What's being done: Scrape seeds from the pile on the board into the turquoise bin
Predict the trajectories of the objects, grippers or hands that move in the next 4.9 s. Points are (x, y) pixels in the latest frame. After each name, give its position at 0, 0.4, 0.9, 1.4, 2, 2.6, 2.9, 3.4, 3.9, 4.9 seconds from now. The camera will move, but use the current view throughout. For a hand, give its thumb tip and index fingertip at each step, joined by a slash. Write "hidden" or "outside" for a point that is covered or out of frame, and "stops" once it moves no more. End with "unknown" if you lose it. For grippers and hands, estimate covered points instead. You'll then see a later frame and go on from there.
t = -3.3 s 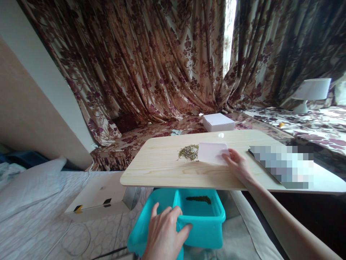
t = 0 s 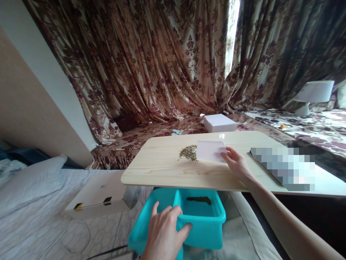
white plastic scraper: (211, 152) (211, 152) (213, 155) (213, 161) (213, 164) (214, 163) (209, 152) (206, 153) (211, 154) (227, 163)
right hand: (221, 152)/(219, 149) (220, 153)/(218, 150) (223, 155)/(221, 151) (224, 160)/(224, 157) (224, 164)/(223, 162) (226, 165)/(225, 163) (219, 154)/(217, 151) (216, 154)/(214, 151) (221, 155)/(220, 152) (237, 167)/(238, 164)

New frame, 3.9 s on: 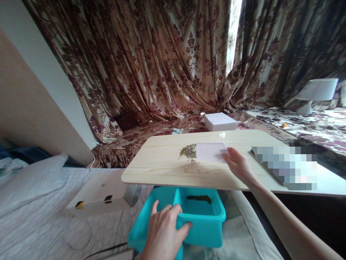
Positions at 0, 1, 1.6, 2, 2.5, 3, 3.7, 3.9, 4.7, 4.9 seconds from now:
white plastic scraper: (211, 153) (228, 162) (218, 177) (206, 156) (203, 161) (213, 155) (208, 153) (207, 156) stops
turquoise two-compartment bin: (177, 217) (177, 218) (177, 218) (171, 218) (169, 218) (179, 220) stops
left hand: (186, 220)/(183, 220) (186, 220)/(182, 221) (185, 220)/(182, 221) (181, 218)/(178, 218) (180, 219)/(175, 218) (186, 222)/(182, 221) stops
right hand: (222, 154)/(220, 151) (238, 166)/(239, 163) (232, 177)/(231, 172) (217, 159)/(215, 157) (213, 162)/(213, 160) (223, 157)/(224, 155) (218, 155)/(217, 153) (217, 156)/(216, 154) (218, 159)/(218, 157) (218, 159)/(217, 157)

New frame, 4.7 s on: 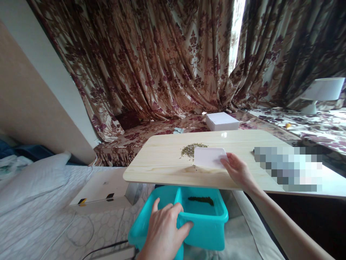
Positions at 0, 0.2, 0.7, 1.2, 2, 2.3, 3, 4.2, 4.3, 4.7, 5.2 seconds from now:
white plastic scraper: (210, 157) (209, 158) (210, 161) (212, 161) (209, 157) (201, 158) (209, 156) (205, 158) (206, 159) (205, 160) (203, 163)
right hand: (220, 158)/(220, 157) (220, 158)/(219, 157) (220, 161)/(219, 158) (223, 162)/(221, 159) (220, 158)/(219, 157) (210, 157)/(210, 156) (219, 155)/(219, 154) (216, 158)/(215, 157) (216, 160)/(215, 158) (216, 160)/(214, 158) (214, 162)/(211, 160)

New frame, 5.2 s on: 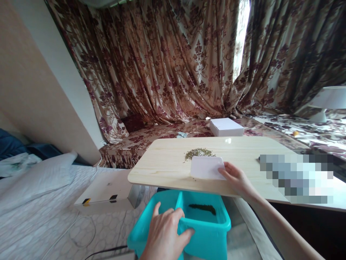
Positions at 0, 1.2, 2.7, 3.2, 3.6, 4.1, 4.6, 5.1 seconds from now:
white plastic scraper: (208, 168) (214, 163) (211, 158) (210, 160) (217, 162) (215, 164) (212, 173) (214, 161)
turquoise two-compartment bin: (179, 224) (209, 224) (178, 220) stops
left hand: (187, 226)/(185, 223) (223, 234)/(213, 224) (187, 224)/(184, 220) (186, 224)/(183, 221) (185, 222)/(180, 221) (186, 224)/(182, 222) (186, 223)/(182, 220) (185, 223)/(183, 219)
right hand: (218, 167)/(215, 166) (224, 165)/(224, 163) (221, 158)/(220, 157) (220, 160)/(220, 158) (228, 164)/(227, 162) (226, 165)/(225, 164) (224, 174)/(221, 170) (223, 162)/(224, 161)

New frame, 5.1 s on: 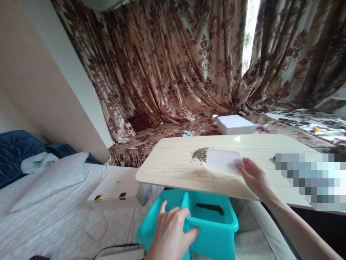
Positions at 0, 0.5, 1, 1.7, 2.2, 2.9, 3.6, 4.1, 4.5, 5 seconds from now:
white plastic scraper: (224, 161) (221, 159) (221, 160) (221, 166) (219, 161) (221, 166) (224, 164) (219, 171) (215, 156) (214, 156)
turquoise two-compartment bin: (186, 222) (185, 223) (185, 223) (185, 222) (180, 222) (177, 221) (185, 221) stops
left hand: (195, 227)/(192, 222) (194, 225)/(191, 222) (194, 225)/(191, 223) (194, 225)/(191, 222) (189, 223)/(185, 223) (187, 223)/(182, 223) (194, 224)/(190, 222) stops
right hand: (235, 163)/(235, 161) (231, 162)/(230, 160) (232, 162)/(232, 160) (233, 167)/(232, 165) (228, 163)/(229, 162) (232, 168)/(232, 167) (235, 165)/(234, 163) (231, 168)/(230, 168) (226, 158)/(224, 156) (225, 159)/(223, 157)

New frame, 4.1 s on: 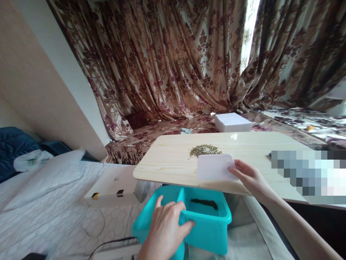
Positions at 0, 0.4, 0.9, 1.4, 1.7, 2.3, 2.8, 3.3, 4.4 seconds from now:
white plastic scraper: (216, 168) (213, 153) (211, 153) (209, 154) (210, 160) (204, 166) (222, 156) (214, 161) (212, 157)
turquoise two-compartment bin: (181, 217) (181, 217) (181, 217) (179, 216) (178, 217) (174, 217) (209, 219) (216, 221) (215, 223)
left hand: (190, 219)/(187, 217) (190, 219)/(187, 218) (190, 219)/(186, 218) (187, 218)/(184, 217) (187, 218)/(183, 217) (183, 217)/(180, 216) (222, 232)/(213, 221) (233, 234)/(219, 221) (218, 234)/(221, 229)
right hand: (228, 165)/(227, 164) (223, 155)/(222, 152) (222, 155)/(221, 153) (220, 155)/(218, 153) (220, 160)/(220, 158) (215, 166)/(214, 165) (233, 158)/(233, 157) (224, 165)/(224, 164) (223, 161)/(221, 159)

